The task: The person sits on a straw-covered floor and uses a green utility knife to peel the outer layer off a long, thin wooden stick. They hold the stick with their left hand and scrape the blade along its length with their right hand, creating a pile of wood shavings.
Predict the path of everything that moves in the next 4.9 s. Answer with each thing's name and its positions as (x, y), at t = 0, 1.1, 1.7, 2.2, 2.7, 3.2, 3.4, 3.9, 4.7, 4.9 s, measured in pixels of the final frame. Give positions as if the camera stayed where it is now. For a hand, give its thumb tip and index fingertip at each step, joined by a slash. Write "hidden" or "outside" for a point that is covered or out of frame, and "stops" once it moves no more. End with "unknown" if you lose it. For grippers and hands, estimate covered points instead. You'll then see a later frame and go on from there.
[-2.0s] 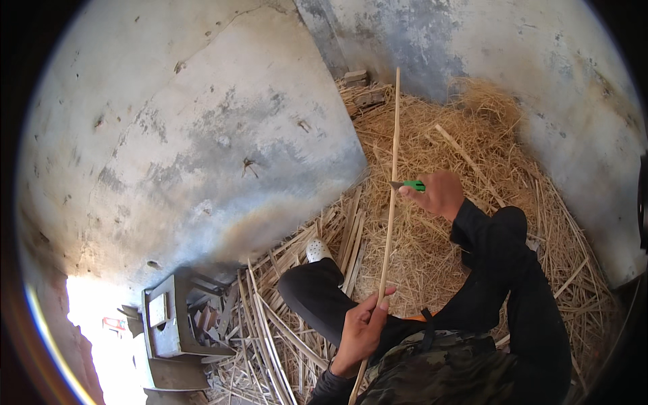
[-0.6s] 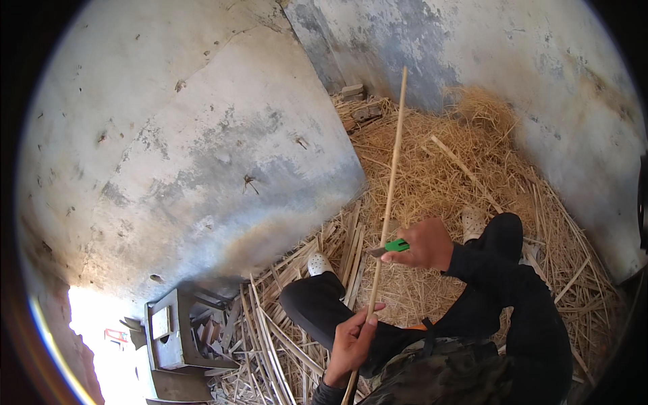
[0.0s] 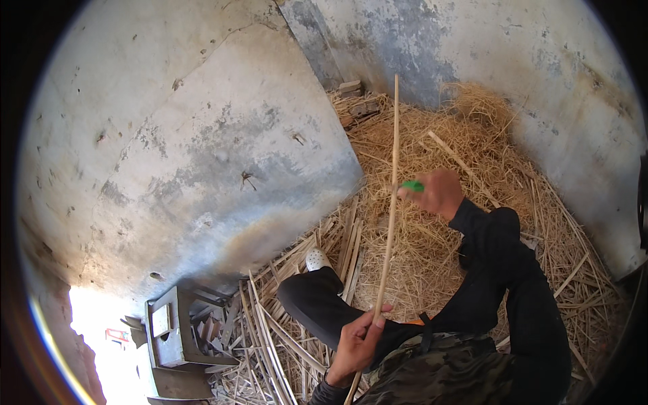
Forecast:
long thin wooden stick: (391, 233) (373, 176) (339, 219) (384, 228) (385, 242) (380, 239) (379, 239) (398, 252) (373, 243) (373, 243)
green utility knife: (410, 186) (399, 218) (391, 200) (392, 242) (400, 247) (392, 244) (392, 258) (417, 177) (382, 284) (384, 257)
left hand: (383, 319)/(389, 306) (374, 253)/(354, 233) (277, 253)/(272, 241) (380, 275)/(391, 273) (385, 291)/(389, 277) (381, 296)/(383, 282) (377, 300)/(382, 286) (388, 327)/(393, 313) (371, 303)/(379, 292) (373, 304)/(375, 290)
right hand: (403, 193)/(430, 196) (383, 225)/(390, 232) (401, 210)/(397, 201) (384, 258)/(397, 224) (389, 264)/(418, 256) (383, 257)/(413, 248) (383, 271)/(409, 253) (407, 184)/(435, 193) (376, 289)/(405, 270) (376, 266)/(408, 254)

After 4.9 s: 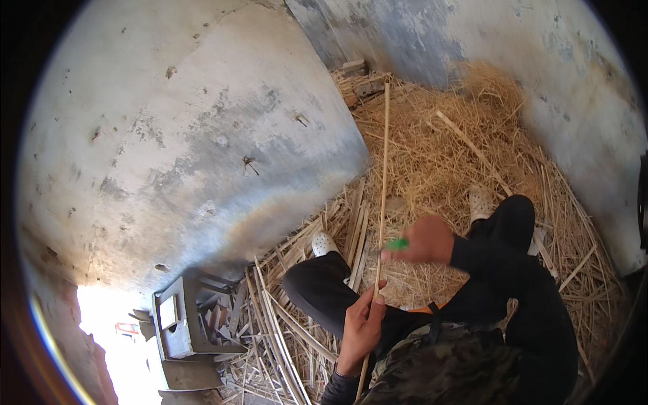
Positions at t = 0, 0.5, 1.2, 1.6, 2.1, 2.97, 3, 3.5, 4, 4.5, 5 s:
long thin wooden stick: (382, 231) (376, 227) (373, 228) (381, 229) (386, 227) (385, 236) (387, 236) (380, 240) (376, 244) (379, 246) (389, 245)
green utility knife: (394, 245) (390, 230) (389, 251) (395, 224) (400, 214) (403, 202) (405, 189) (387, 272) (387, 260) (397, 226) (405, 232)
left hand: (382, 296)/(384, 280) (377, 299)/(378, 282) (376, 299)/(377, 283) (381, 297)/(382, 281) (384, 296)/(381, 279) (382, 307)/(381, 290) (382, 308)/(382, 291) (378, 310)/(374, 292) (375, 306)/(369, 290) (378, 310)/(372, 291) (383, 317)/(378, 298)
right hand: (386, 255)/(419, 241) (380, 246)/(414, 231) (379, 253)/(412, 240) (383, 243)/(416, 231) (390, 227)/(419, 224) (388, 222)/(416, 217) (390, 210)/(418, 210) (384, 274)/(411, 255) (378, 269)/(411, 253) (384, 247)/(417, 237) (396, 238)/(426, 226)

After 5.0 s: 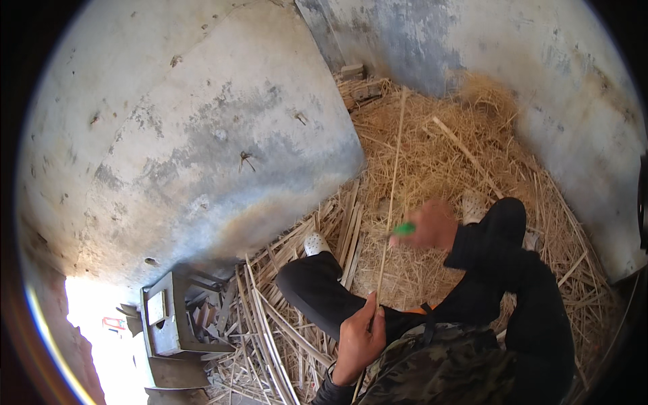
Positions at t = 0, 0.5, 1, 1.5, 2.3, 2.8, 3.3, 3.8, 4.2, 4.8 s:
long thin wooden stick: (387, 241) (424, 251) (383, 225) (390, 226) (390, 225) (376, 220) (373, 222) (390, 232) (388, 242) (464, 259)
green utility knife: (402, 230) (468, 120) (423, 213) (403, 224) (400, 238) (388, 243) (385, 245) (407, 194) (406, 201) hidden
left hand: (380, 313)/(374, 294) (394, 347)/(394, 336) (382, 275)/(387, 263) (390, 287)/(389, 272) (389, 294)/(384, 278) (379, 286)/(374, 271) (375, 292)/(371, 277) (385, 303)/(381, 287) (384, 317)/(382, 303) (393, 366)/(396, 357)
right hand: (393, 234)/(421, 224) (463, 109)/(482, 128) (409, 221)/(433, 223) (392, 252)/(420, 241) (391, 260)/(420, 246) (381, 261)/(407, 235) (378, 261)/(404, 237) (393, 210)/(415, 211) (397, 214)/(425, 212) (485, 112)/(498, 136)

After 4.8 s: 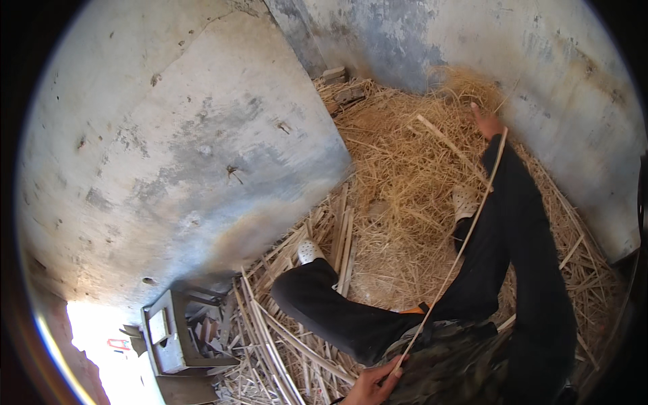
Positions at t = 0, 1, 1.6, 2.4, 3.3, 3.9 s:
long thin wooden stick: (458, 258) (377, 238) (372, 236) (371, 234) (413, 235) (356, 274)
green utility knife: hidden (391, 239) (386, 254) (387, 251) (432, 113) hidden
left hand: (394, 369)/(397, 359) (367, 293)/(382, 303) (367, 298)/(381, 309) (368, 295)/(373, 306) (383, 336)/(387, 354) (352, 352)/(357, 365)
right hand: (470, 106)/(485, 130) (383, 253)/(408, 241) (379, 286)/(399, 266) (381, 269)/(407, 248) (420, 123)/(447, 127) (460, 125)/(475, 143)

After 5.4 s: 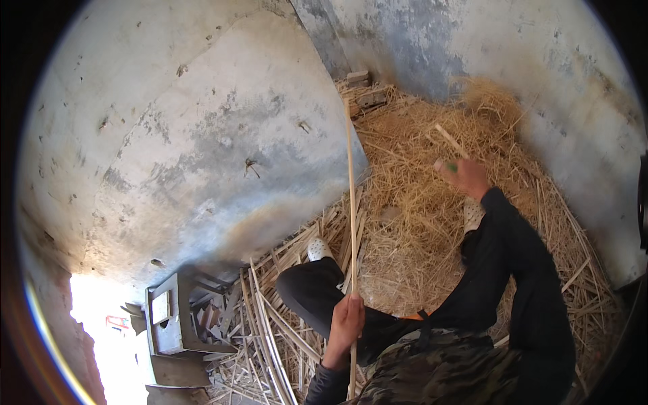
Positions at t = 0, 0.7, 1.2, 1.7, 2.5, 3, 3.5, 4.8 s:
long thin wooden stick: (354, 243) (390, 240) (381, 239) (385, 239) (401, 231) (359, 265) (396, 225) (383, 234)
green utility knife: (451, 167) (404, 221) (397, 243) (403, 230) (422, 120) (436, 140) (449, 160) hidden
left hand: (356, 295)/(362, 312) (377, 294)/(383, 312) (372, 299)/(378, 317) (374, 302)/(379, 321) (373, 343)/(378, 354) (361, 348)/(365, 360) (375, 313)/(375, 330) (365, 323)/(364, 337)
right hand: (439, 172)/(462, 185) (392, 257)/(421, 248) (387, 260)/(412, 250) (394, 244)/(417, 233) (416, 124)/(439, 126) (490, 119)/(501, 139) (447, 164)/(458, 172) (494, 179)/(504, 194)

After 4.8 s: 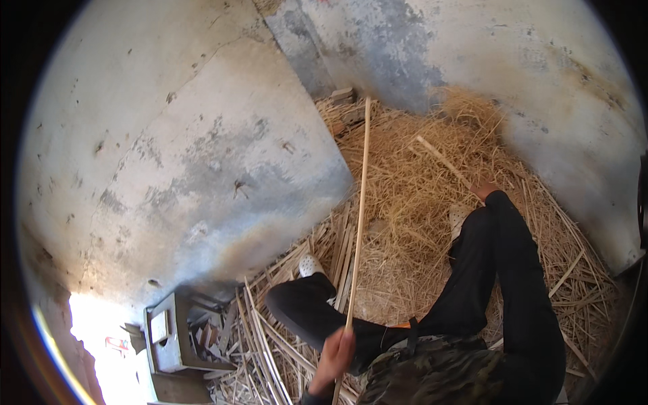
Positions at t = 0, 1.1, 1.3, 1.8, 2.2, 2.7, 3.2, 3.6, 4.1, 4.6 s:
long thin wooden stick: (358, 248) (363, 230) (359, 235) (370, 236) (374, 239) (375, 232) (364, 223) (359, 225) (368, 230) (362, 230)
green utility knife: hidden (377, 246) (374, 234) (381, 229) (385, 212) (397, 171) (378, 243) (376, 239) (385, 199) (374, 232)
left hand: (348, 333)/(350, 347) (368, 260)/(369, 269) (363, 263)/(366, 271) (374, 268)/(375, 280) (382, 273)/(379, 283) (379, 289)/(377, 298) (363, 271)/(369, 281) (365, 270)/(368, 279) (376, 278)/(373, 290) (372, 280)/(371, 289)
right hand: (470, 183)/(482, 197) (372, 250)/(389, 241) (367, 247)/(388, 240) (376, 234)/(397, 227) (376, 231)/(398, 223) (387, 183)/(407, 189) (375, 256)/(395, 237) (370, 251)/(392, 235) (374, 220)/(398, 216) (367, 249)/(392, 239)

